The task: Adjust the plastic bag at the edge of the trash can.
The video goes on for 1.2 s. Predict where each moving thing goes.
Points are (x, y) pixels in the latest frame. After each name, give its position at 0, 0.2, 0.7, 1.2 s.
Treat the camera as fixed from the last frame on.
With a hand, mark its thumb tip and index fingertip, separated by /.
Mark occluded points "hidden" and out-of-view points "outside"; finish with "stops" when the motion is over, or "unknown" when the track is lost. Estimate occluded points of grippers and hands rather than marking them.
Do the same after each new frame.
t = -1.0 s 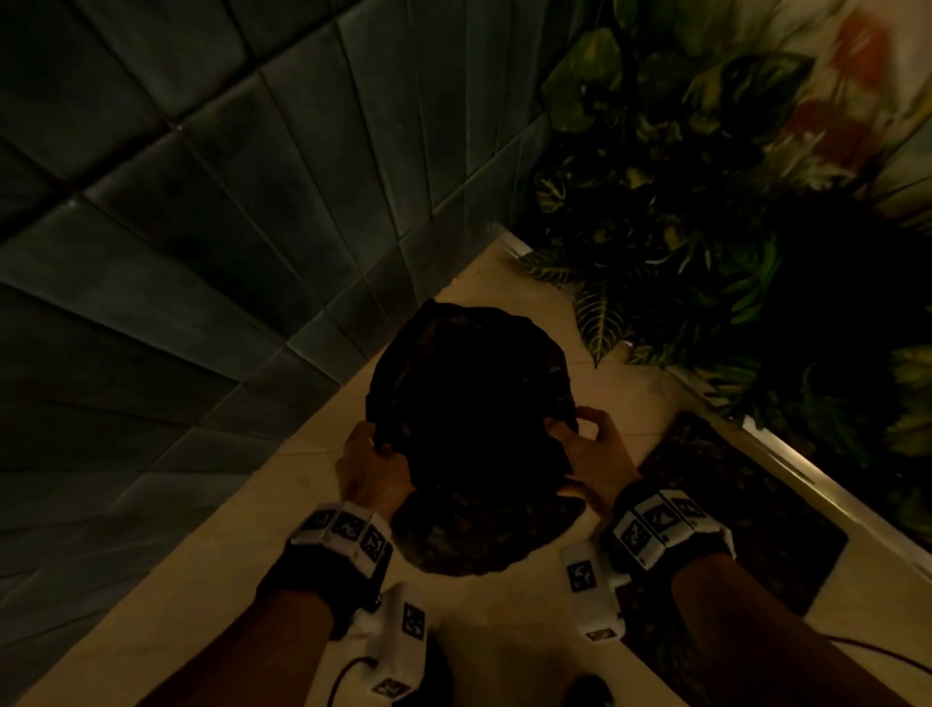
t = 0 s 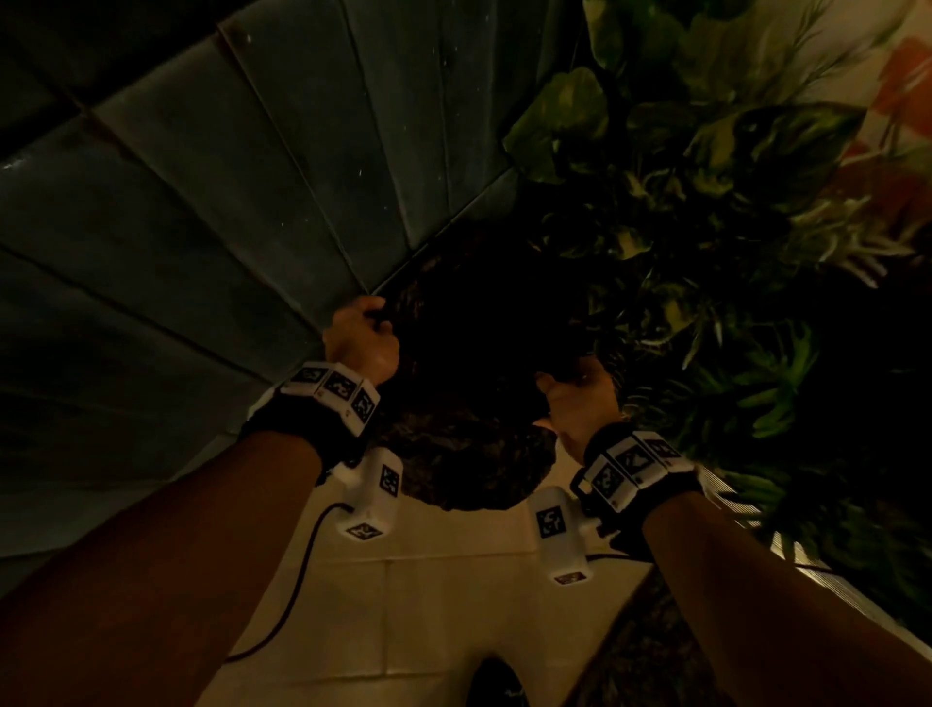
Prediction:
trash can lined with black plastic bag: (478, 357) (464, 351) (450, 360) (461, 361)
left hand: (383, 331)/(383, 309) (368, 325)/(360, 302) (384, 377)/(390, 404) (391, 380)/(422, 384)
right hand: (530, 374)/(547, 359) (507, 378)/(528, 363) (499, 384)/(515, 377) (502, 402)/(523, 401)

